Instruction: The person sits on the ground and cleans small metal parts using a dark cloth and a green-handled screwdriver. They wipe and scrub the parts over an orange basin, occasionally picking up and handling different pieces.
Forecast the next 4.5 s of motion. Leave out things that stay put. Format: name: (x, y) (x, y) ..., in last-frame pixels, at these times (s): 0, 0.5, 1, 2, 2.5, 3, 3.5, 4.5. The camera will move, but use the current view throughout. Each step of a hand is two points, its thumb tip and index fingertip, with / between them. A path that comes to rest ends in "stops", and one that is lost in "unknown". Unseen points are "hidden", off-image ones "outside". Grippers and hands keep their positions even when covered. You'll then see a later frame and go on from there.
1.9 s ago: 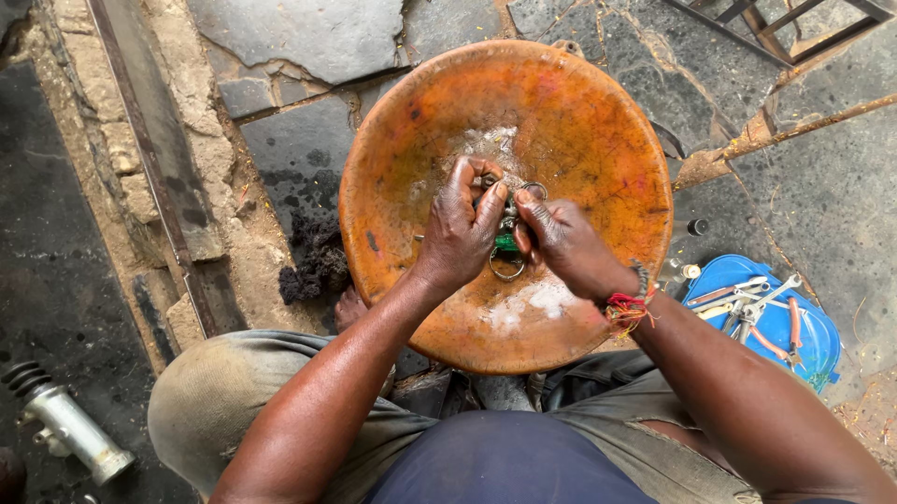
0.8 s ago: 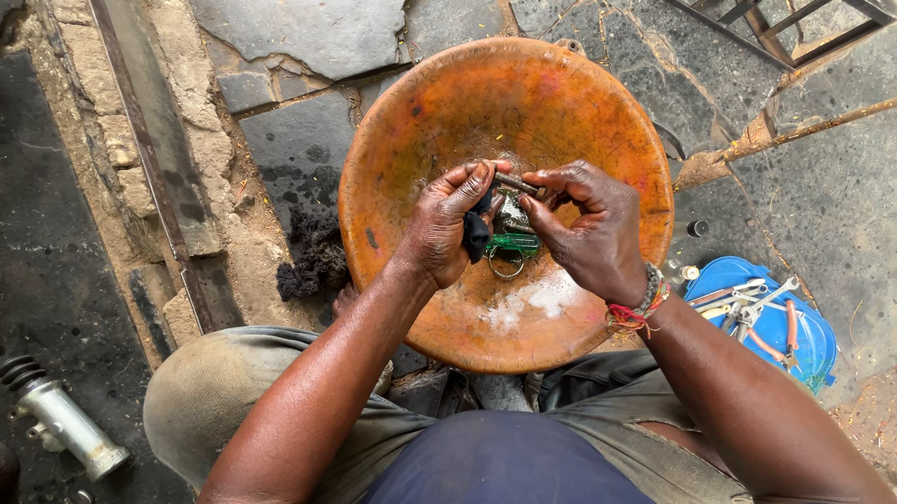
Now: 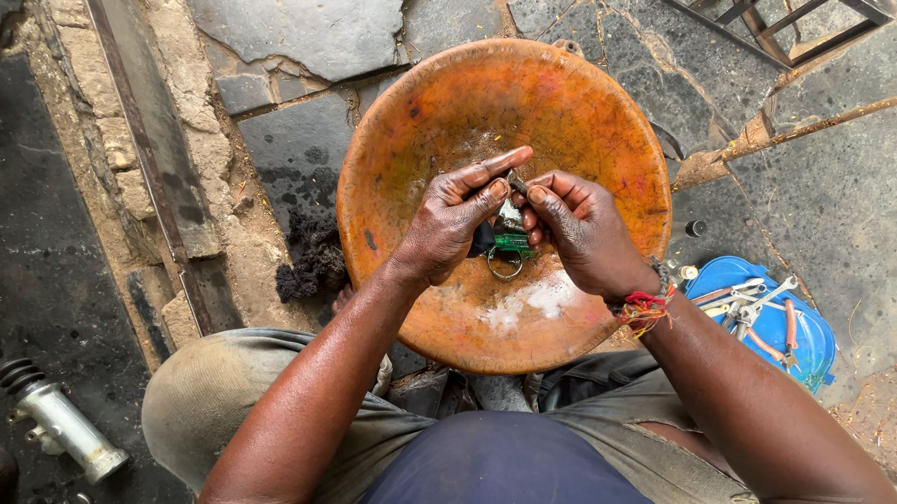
dark cloth: (482, 238) (452, 186) (463, 183) (473, 193) (473, 191) (473, 193) (471, 192) (483, 196)
left hand: (508, 187)/(528, 153) (495, 184)/(473, 186) (503, 192)/(478, 187) (512, 198)/(515, 176) (512, 196)/(513, 175) (512, 197)/(513, 176) (507, 194)/(509, 178) (517, 201)/(519, 191)
right hand: (534, 192)/(519, 203) (544, 189)/(530, 204) (539, 191)/(526, 206) (545, 186)/(539, 219) (547, 207)/(568, 203) (534, 203)/(564, 211) (536, 202)/(535, 218) (532, 212)/(537, 189)

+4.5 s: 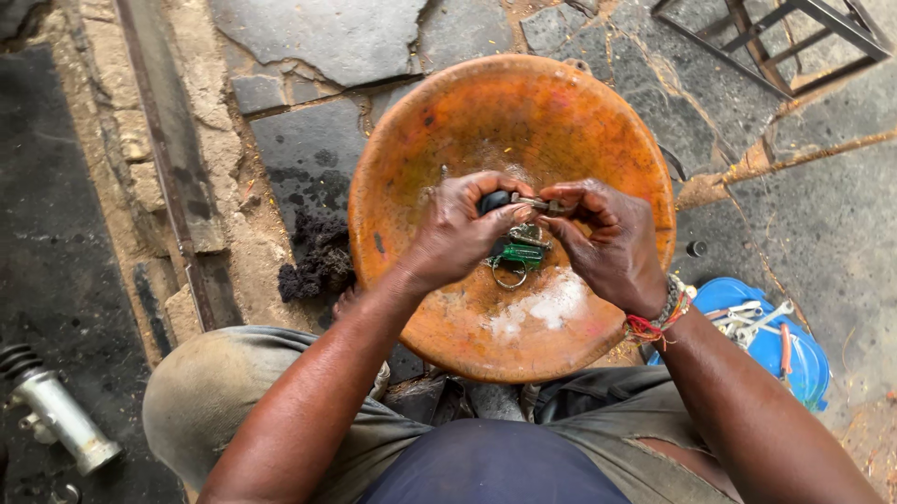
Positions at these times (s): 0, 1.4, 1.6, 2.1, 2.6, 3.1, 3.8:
dark cloth: (493, 202) (498, 210) (503, 213) (509, 216) (497, 208) stops
metal bolt: (537, 203) (540, 203) (541, 204) (551, 216) (550, 205) (547, 210) (543, 211)
small metal nut: (516, 197) hidden hidden hidden (542, 201) (542, 205) (543, 211)
right hand: (542, 220)/(547, 197) (557, 200)/(561, 227) (551, 198)/(548, 241) (561, 181)/(559, 247) (555, 220)/(560, 218) (554, 185)/(541, 243) (568, 203)/(549, 216)

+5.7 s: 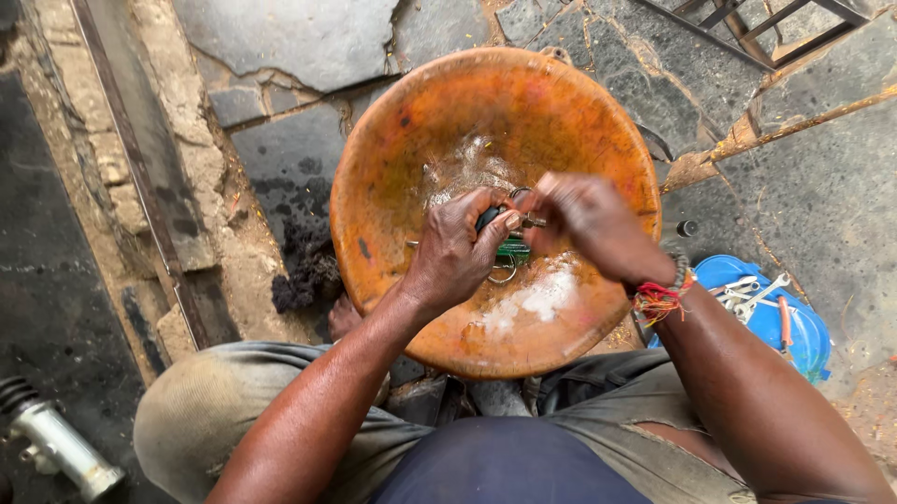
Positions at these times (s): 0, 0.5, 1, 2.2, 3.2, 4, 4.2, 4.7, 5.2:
dark cloth: (488, 218) (485, 212) (475, 207) (484, 212) (474, 208) (472, 203) (469, 202) (463, 191) (465, 195)
metal bolt: (534, 220) (531, 211) (515, 201) (522, 217) (521, 200) (515, 200) (511, 200) (507, 189) (510, 188)
left hand: (514, 214)/(508, 210) (507, 210)/(496, 211) (498, 200)/(495, 194) (513, 204)/(506, 208) (502, 198)/(495, 205) (503, 191)/(492, 211) (498, 185)/(486, 213) (488, 188)/(481, 206) (493, 180)/(487, 209)
right hand: (544, 185)/(527, 213) (552, 182)/(541, 191) (534, 199)/(515, 233) (529, 206)/(514, 230) (543, 192)/(535, 186) (534, 210)/(526, 197) (529, 208)/(520, 202) (525, 191)/(508, 196) (535, 195)/(524, 185)

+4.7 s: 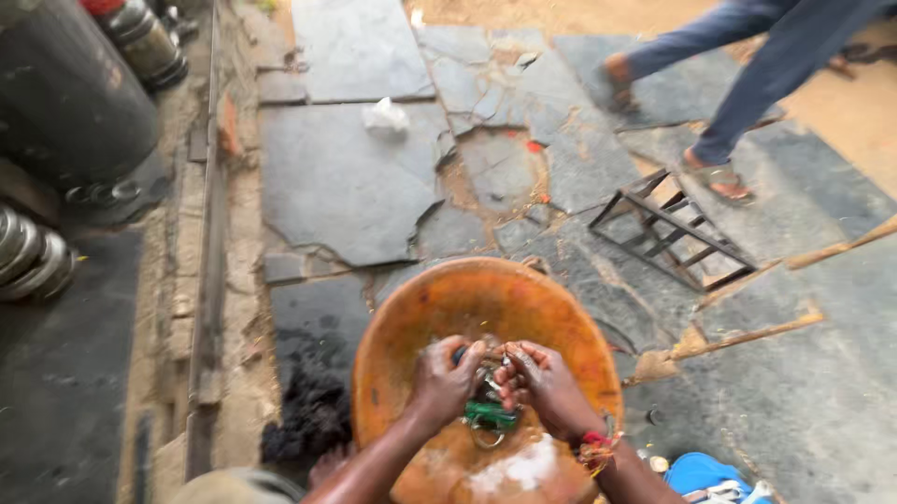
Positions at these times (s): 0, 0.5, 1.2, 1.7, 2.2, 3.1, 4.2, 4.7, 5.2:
dark cloth: (461, 354) (462, 356) (459, 352) (463, 353) (509, 343) (501, 352) (508, 357) (495, 354) (492, 353)
metal bolt: (496, 354) (498, 353) (498, 354) (496, 345) (492, 343) hidden (496, 345) (502, 346) (513, 347)
left hand: (481, 353)/(476, 368) (485, 346)/(480, 368) (483, 343)/(477, 364) (478, 344)/(485, 347) (486, 353)/(485, 349) (489, 353)/(490, 387) (481, 346)/(480, 366) (486, 350)/(482, 357) (480, 345)/(474, 356)
right hand: (510, 356)/(497, 360) (519, 360)/(510, 352) (520, 362)/(511, 348) (473, 379)/(471, 363) (520, 352)/(510, 331) (504, 352)/(510, 360) (530, 363)/(518, 343) (526, 354)/(522, 340) (527, 353)/(518, 338)

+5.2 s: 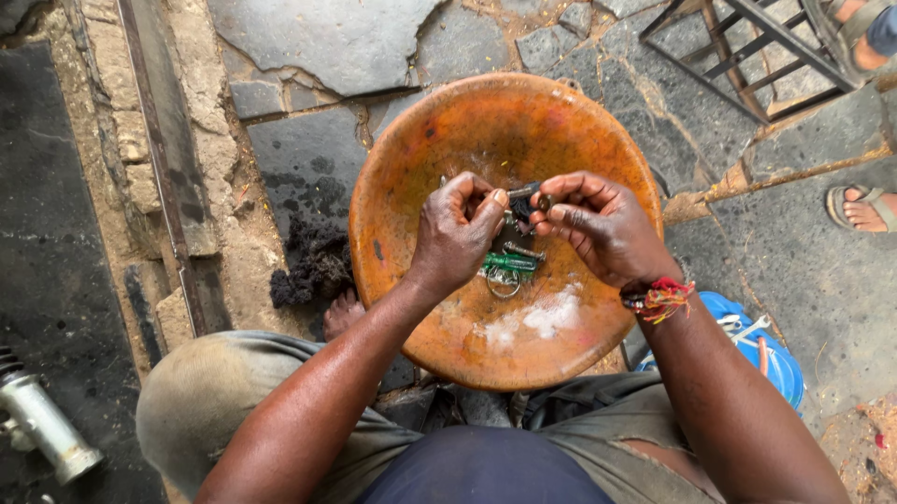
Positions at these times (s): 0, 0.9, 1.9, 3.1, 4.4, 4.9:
dark cloth: (521, 210) (530, 187) stops
metal bolt: (542, 202) hidden (529, 200) (529, 211) (522, 215) (512, 226)
left hand: (502, 198)/(493, 211) (488, 186)/(484, 202) (509, 202)/(504, 212) (511, 212)/(509, 213) (504, 226)/(505, 220) (519, 232)/(509, 223)
right hand: (559, 210)/(550, 190) (509, 235)/(509, 224) (554, 206)/(553, 187) (550, 196)/(541, 221) (524, 238)/(533, 218) (530, 217)/(529, 232)

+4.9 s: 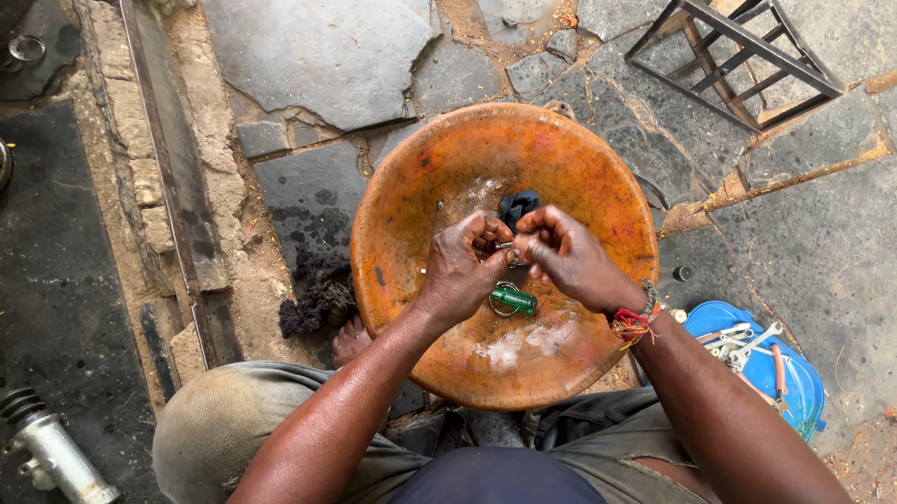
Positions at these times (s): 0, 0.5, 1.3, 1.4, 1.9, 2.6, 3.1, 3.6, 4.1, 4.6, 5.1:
metal bolt: (507, 245) (504, 254) (513, 246) (506, 248) (515, 229) (520, 232) (515, 232) (528, 237) (524, 235) (514, 235) (526, 238)
small metal nut: hidden hidden hidden hidden (499, 253) (506, 228) (510, 231) (513, 233) stops
left hand: (514, 251)/(504, 243) (515, 263)/(508, 235) (504, 232)/(494, 230) (500, 229)/(485, 221) (502, 234)/(483, 237) (506, 239)/(511, 222) (512, 243)/(513, 223) (514, 247)/(517, 227) stops
right hand: (524, 236)/(524, 250) (520, 241)/(517, 246) (512, 254)/(514, 250) (512, 251)/(505, 259) (521, 247)/(513, 262) (533, 236)/(526, 259) (538, 232)/(529, 249) (541, 220)/(530, 259) (537, 225)/(535, 252) (544, 231)/(531, 246) (539, 223)/(533, 264)

